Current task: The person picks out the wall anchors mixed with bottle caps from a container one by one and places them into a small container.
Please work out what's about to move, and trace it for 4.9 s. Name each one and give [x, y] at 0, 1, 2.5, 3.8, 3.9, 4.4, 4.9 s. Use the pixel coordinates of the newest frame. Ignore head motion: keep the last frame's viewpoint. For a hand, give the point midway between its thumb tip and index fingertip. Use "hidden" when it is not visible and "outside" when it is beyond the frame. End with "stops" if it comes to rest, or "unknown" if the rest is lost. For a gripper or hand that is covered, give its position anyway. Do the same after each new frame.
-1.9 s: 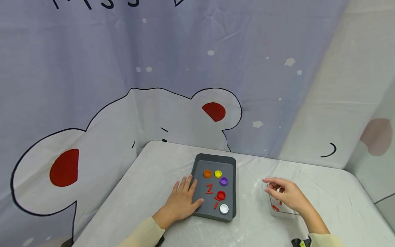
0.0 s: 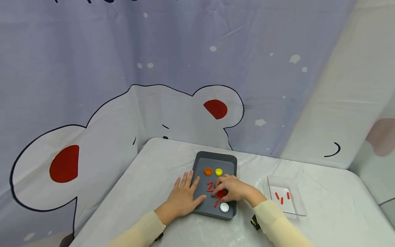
red wall anchor: [218, 198] [218, 198] [218, 195] [257, 179] [261, 180] [283, 184] [291, 188]
right hand: [214, 197] [214, 196] [215, 192] [253, 179] [257, 179] [279, 183] [287, 187]

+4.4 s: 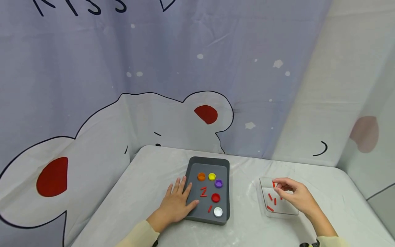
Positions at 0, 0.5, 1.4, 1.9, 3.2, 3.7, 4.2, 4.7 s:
red wall anchor: [274, 185] [282, 188] [275, 211] stops
right hand: [270, 185] [278, 188] [256, 189] [238, 190] [210, 203] [208, 207] stops

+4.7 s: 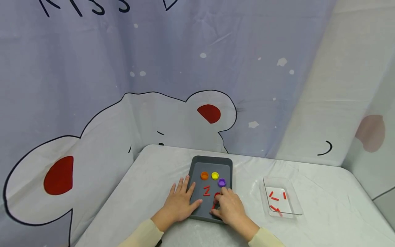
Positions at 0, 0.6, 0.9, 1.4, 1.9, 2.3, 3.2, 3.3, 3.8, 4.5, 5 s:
red wall anchor: [214, 206] [215, 205] [217, 203] [224, 192] [243, 188] [262, 184] [290, 183] [292, 183] [281, 202] stops
right hand: [211, 209] [213, 207] [215, 203] [221, 192] [240, 187] [258, 183] [286, 183] [288, 184] [294, 183] [277, 178] [257, 177]

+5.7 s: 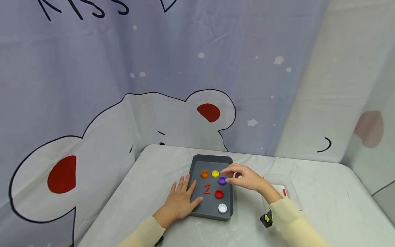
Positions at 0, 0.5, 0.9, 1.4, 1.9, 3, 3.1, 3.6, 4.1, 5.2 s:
right hand: [221, 176] [206, 184] [203, 191] stops

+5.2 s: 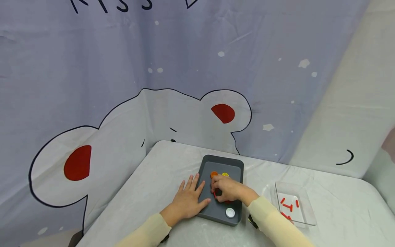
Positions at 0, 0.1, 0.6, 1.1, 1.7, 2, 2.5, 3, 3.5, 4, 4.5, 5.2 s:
red wall anchor: [215, 195] [215, 194] [216, 187] [229, 184] [249, 210] [249, 210] [249, 210] [249, 210] [250, 211] [251, 211] [251, 210] [259, 197]
right hand: [212, 195] [212, 194] [214, 186] [226, 183] [248, 185] [256, 189] [246, 204] [245, 211] [245, 211] [247, 212] [249, 211] [256, 197]

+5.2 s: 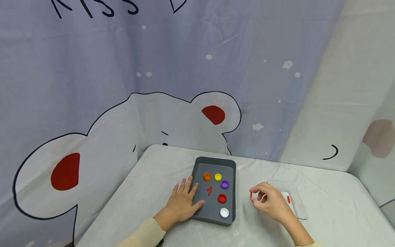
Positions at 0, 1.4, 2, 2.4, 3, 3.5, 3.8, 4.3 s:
red wall anchor: [251, 195] [289, 215] stops
right hand: [248, 195] [289, 189] [260, 183] [240, 181] [218, 181] [208, 189] [208, 191] [208, 192]

